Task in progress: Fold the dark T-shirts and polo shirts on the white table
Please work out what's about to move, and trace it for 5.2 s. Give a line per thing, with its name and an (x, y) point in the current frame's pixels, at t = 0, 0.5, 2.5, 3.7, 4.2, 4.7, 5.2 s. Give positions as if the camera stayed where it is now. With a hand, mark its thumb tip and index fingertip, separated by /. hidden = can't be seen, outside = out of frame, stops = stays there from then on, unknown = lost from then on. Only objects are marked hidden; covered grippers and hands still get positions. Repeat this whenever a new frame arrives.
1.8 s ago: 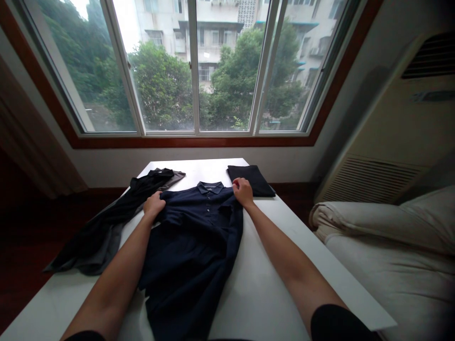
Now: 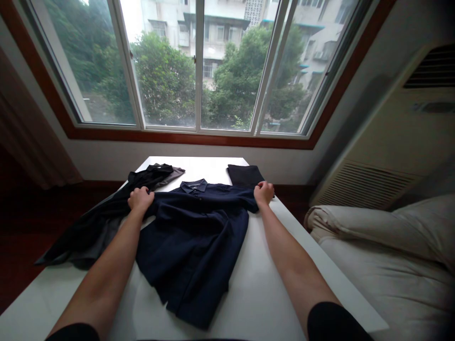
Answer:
navy collared short-sleeve shirt: (196, 237) (193, 234) (192, 258) (192, 237) (192, 239) (193, 236) (194, 235)
left hand: (153, 193)/(149, 191) (166, 189)/(167, 188) (103, 107)/(96, 107) (179, 196)/(178, 193) (184, 198)/(181, 191) (221, 243)/(224, 224) (260, 323)/(266, 281)
right hand: (260, 188)/(259, 186) (223, 185)/(227, 183) (274, 112)/(278, 122) (211, 191)/(213, 187) (208, 195)/(210, 189) (243, 189)/(248, 187) (243, 185)/(246, 186)

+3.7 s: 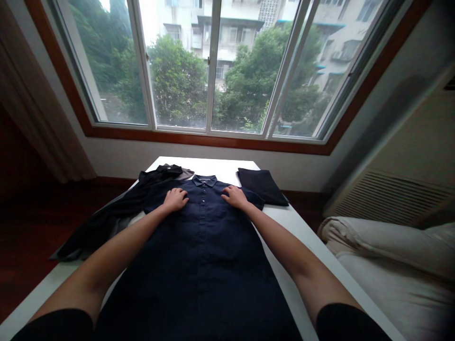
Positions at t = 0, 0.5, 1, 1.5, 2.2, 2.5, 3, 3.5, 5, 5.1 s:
left hand: (189, 200)/(187, 196) (193, 202)/(190, 195) (233, 256)/(236, 234) outside/(286, 307) outside/(301, 324) (272, 324)/(279, 289) (157, 199)/(154, 198) (166, 192)/(161, 192) (190, 195)/(192, 183) (191, 199)/(191, 191)
right hand: (222, 197)/(223, 193) (218, 200)/(220, 194) (255, 196)/(260, 195) (255, 193)/(259, 194) (224, 201)/(227, 196) (224, 201)/(227, 195) (226, 200)/(229, 195) (179, 205)/(181, 197) (176, 211)/(177, 202) (180, 213)/(180, 207)

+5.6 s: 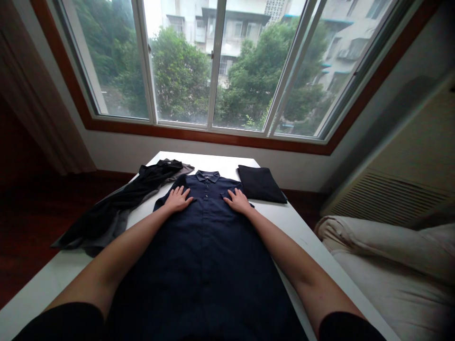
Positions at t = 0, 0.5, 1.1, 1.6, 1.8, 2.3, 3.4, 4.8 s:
navy collared short-sleeve shirt: (204, 239) (203, 234) (204, 235) (205, 229) (203, 230) (203, 230) (202, 237) (203, 236)
left hand: (194, 198)/(190, 190) (190, 191)/(181, 183) (191, 186)/(186, 179) (193, 182)/(187, 176) (195, 190)/(191, 183) (195, 201)/(189, 190) (194, 335)/(215, 280) (170, 205)/(163, 196)
right hand: (224, 199)/(229, 191) (222, 194)/(227, 187) (224, 190)/(226, 185) (223, 187)/(227, 183) (223, 190)/(228, 185) (223, 197)/(227, 190) (214, 276)/(208, 245) (235, 216)/(235, 205)

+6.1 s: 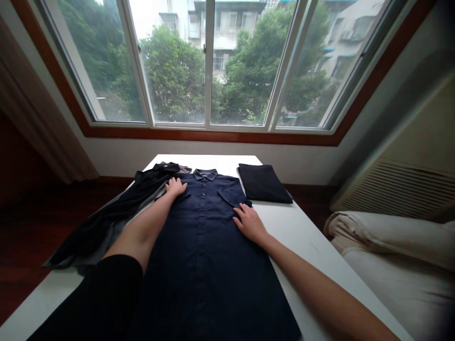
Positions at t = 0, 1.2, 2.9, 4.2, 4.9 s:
navy collared short-sleeve shirt: (202, 235) (199, 237) (200, 238) (179, 241) (178, 240)
left hand: (186, 183)/(178, 179) (190, 197)/(186, 189) (277, 323)/(286, 321) outside outside
right hand: (233, 218)/(233, 209) (221, 208)/(222, 197) (232, 186)/(229, 183) (202, 175)/(203, 177) (199, 185)/(201, 182)

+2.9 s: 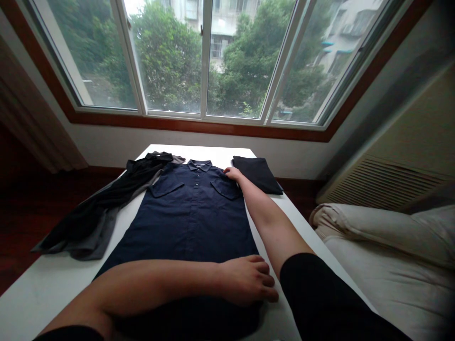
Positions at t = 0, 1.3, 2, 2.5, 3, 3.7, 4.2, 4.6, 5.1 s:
navy collared short-sleeve shirt: (193, 225) (172, 228) (172, 228) (173, 228) (180, 227) (196, 227) stops
left hand: (262, 298)/(271, 296) (190, 320)/(188, 326) (218, 333)/(216, 326) outside/(228, 336) outside/(238, 336) outside/(258, 333) (240, 332)/(262, 306) (249, 339)/(269, 305) outside/(271, 318)
right hand: (226, 177)/(223, 174) (197, 166)/(197, 168) (194, 175)/(195, 173) (192, 177)/(196, 173) (197, 178)/(199, 174) (211, 189)/(212, 182) (208, 206)/(207, 195) (209, 205)/(208, 193) (218, 197)/(220, 187)

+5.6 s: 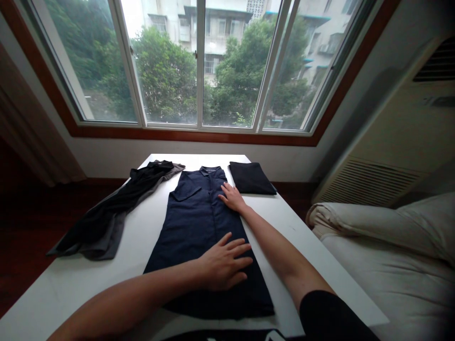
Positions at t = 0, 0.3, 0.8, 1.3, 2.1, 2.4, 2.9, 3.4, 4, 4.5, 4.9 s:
left hand: (248, 281)/(255, 264) (242, 276)/(247, 251) (245, 293)/(253, 260) (252, 303)/(261, 271) (251, 301)/(264, 278) (249, 310)/(272, 312) (242, 271)/(257, 281) (198, 220)/(204, 211) (187, 209)/(188, 197) stops
right hand: (219, 196)/(221, 187) (220, 197)/(221, 188) (216, 202)/(215, 194) (214, 196)/(216, 188) (210, 191)/(214, 184) (206, 201)/(208, 191) (207, 221)/(205, 209) (206, 225)/(203, 211) (214, 206)/(215, 196) (209, 202)/(213, 193) (210, 201)/(213, 192)

